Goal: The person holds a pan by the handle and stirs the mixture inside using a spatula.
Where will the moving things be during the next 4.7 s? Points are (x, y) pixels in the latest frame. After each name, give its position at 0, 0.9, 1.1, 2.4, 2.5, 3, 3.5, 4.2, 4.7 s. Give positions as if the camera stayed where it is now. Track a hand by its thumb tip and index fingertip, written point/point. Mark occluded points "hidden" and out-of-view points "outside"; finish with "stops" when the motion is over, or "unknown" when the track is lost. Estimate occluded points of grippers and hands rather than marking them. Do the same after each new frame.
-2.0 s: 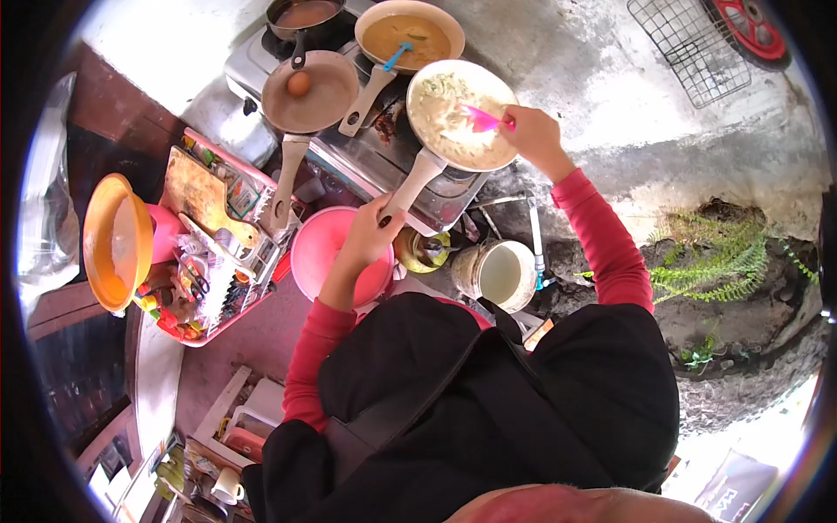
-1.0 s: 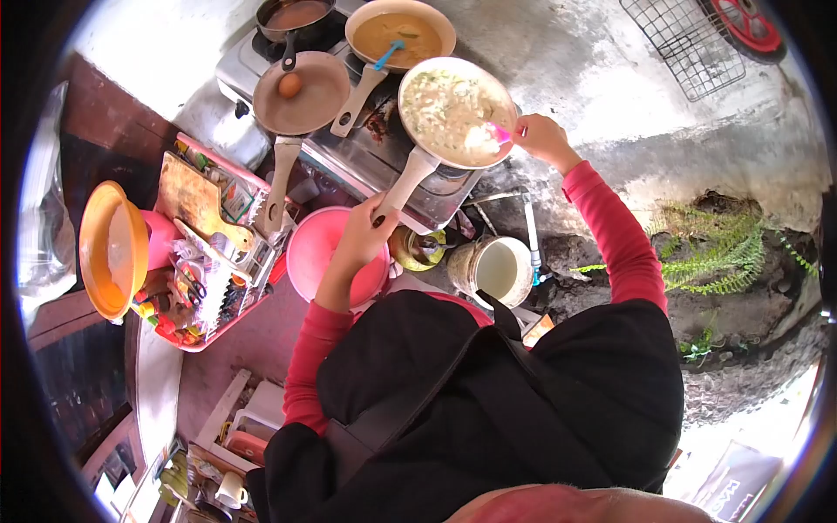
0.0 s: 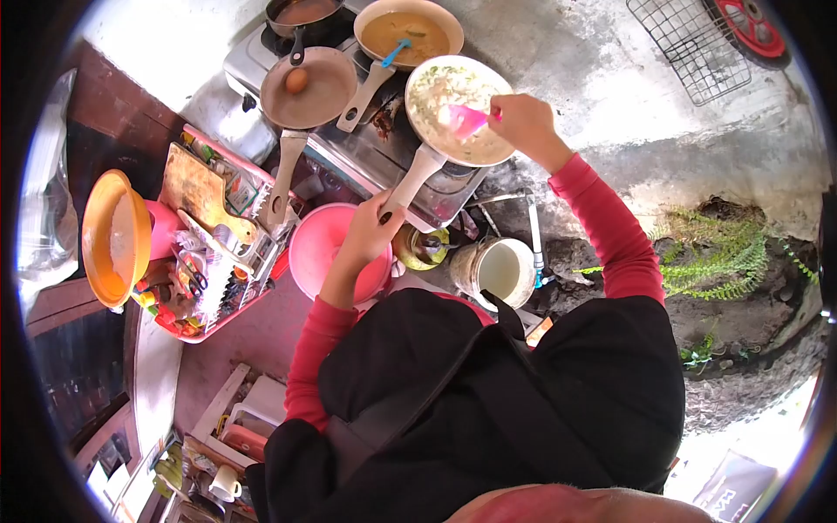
pink spatula: (472, 119) (456, 89) (459, 110) (488, 74) (499, 86) (503, 90) (506, 136) (468, 108) (481, 130)
right hand: (496, 110)/(498, 111) (474, 91)/(475, 88) (482, 106)/(475, 98) (517, 73)/(510, 69) (525, 85)/(519, 85) (526, 98)/(521, 96) (522, 133)/(527, 130) (487, 106)/(483, 115) (490, 117)/(495, 120)

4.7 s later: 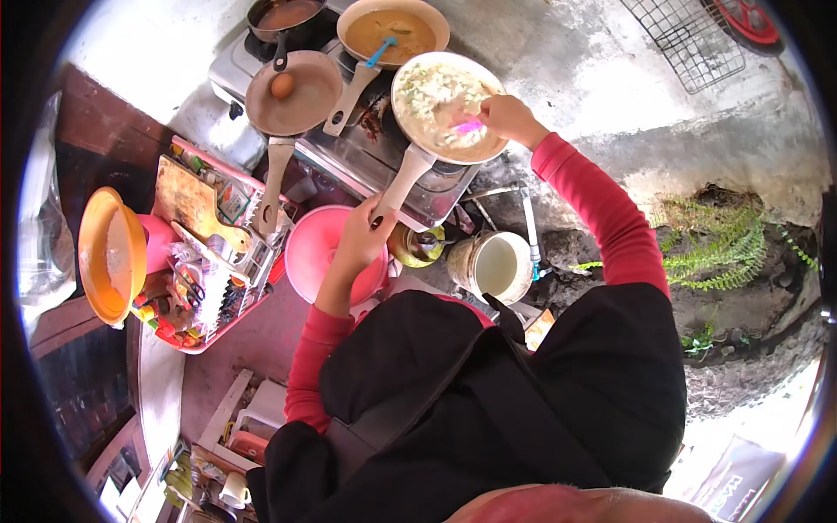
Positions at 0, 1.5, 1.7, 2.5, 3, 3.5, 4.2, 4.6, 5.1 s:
pink spatula: (469, 127) (473, 87) (482, 84) (484, 123) (465, 98) (457, 94) (459, 79) (468, 112) (478, 103)
right hand: (478, 114)/(484, 115) (495, 95)/(492, 94) (504, 94)/(503, 92) (492, 117)/(501, 119) (477, 99)/(491, 97) (471, 92)/(474, 90) (475, 69)/(482, 68) (480, 99)/(487, 95) (495, 92)/(499, 90)

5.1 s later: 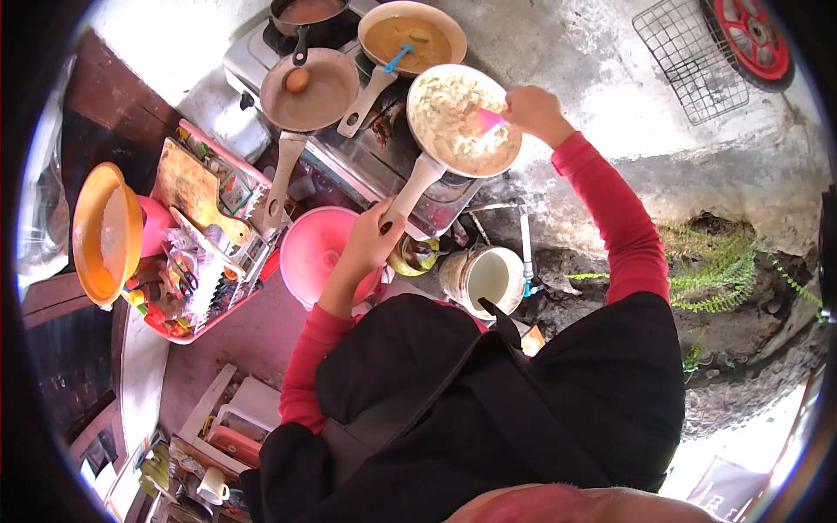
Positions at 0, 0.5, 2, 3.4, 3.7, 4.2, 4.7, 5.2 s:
pink spatula: (492, 119) (469, 91) (489, 84) (504, 96) (512, 137) (488, 152) (474, 125) (489, 122)
right hand: (509, 109)/(513, 108) (484, 96)/(490, 92) (517, 86)/(512, 78) (527, 112)/(529, 113) (532, 141)/(534, 142) (493, 148)/(499, 160) (495, 125)/(487, 135) (496, 119)/(506, 124)

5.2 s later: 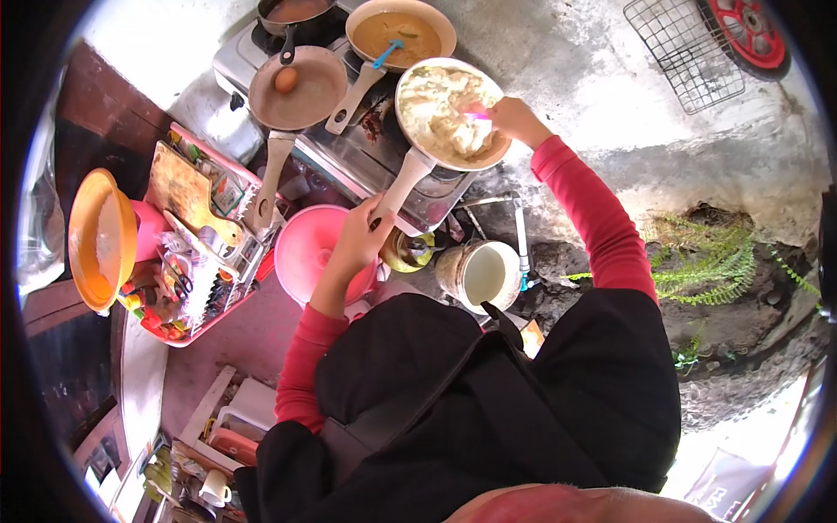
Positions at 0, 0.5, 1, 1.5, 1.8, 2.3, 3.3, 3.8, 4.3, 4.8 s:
pink spatula: (480, 115) (464, 85) (491, 84) (466, 116) (491, 89) (477, 122) (473, 97) (457, 116) (451, 73) (452, 83)
right hand: (487, 112)/(497, 117) (473, 78)/(484, 89) (502, 76)/(514, 78) (497, 120)/(498, 122) (510, 99)/(513, 99) (492, 130)/(500, 136) (495, 102)/(498, 107) (481, 121)/(487, 127) (467, 73)/(471, 77) (488, 83)/(479, 78)

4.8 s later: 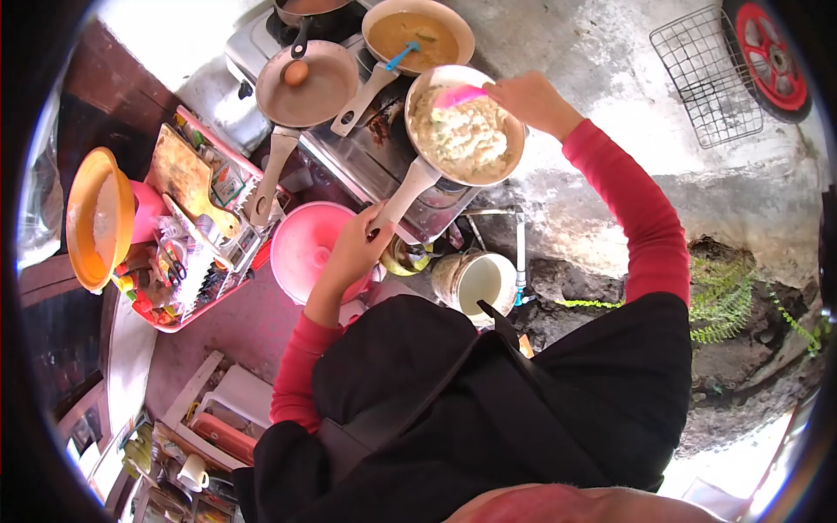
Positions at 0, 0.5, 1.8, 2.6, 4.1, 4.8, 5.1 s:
pink spatula: (466, 94) (512, 118) (502, 148) (480, 107) (446, 89) (465, 108) (471, 91)
right hand: (503, 98)/(494, 91) (540, 122)/(544, 125) (516, 142)/(515, 156) (494, 101)/(498, 100) (473, 88)/(473, 88) (486, 113)/(483, 110) (507, 95)/(498, 86)

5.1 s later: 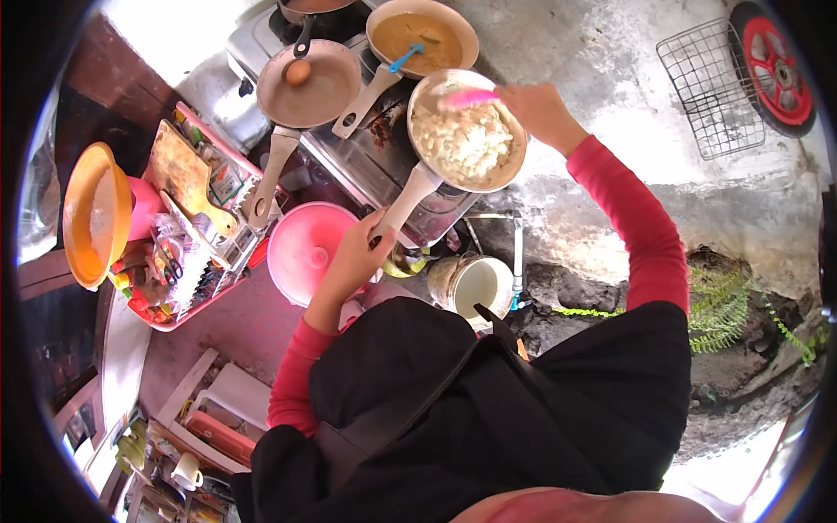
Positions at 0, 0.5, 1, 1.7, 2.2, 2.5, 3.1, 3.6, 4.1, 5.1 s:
pink spatula: (475, 97) (495, 111) (513, 121) (510, 162) (469, 156) (480, 124) (473, 120) (489, 146) (477, 101) (503, 87)
right hand: (511, 102)/(503, 92) (521, 110)/(520, 110) (539, 127)/(539, 129) (521, 164)/(534, 169) (484, 146)/(480, 163) (504, 130)/(503, 138) (505, 133)/(508, 131) (502, 148)/(510, 159) (497, 105)/(503, 110) (523, 103)/(525, 104)

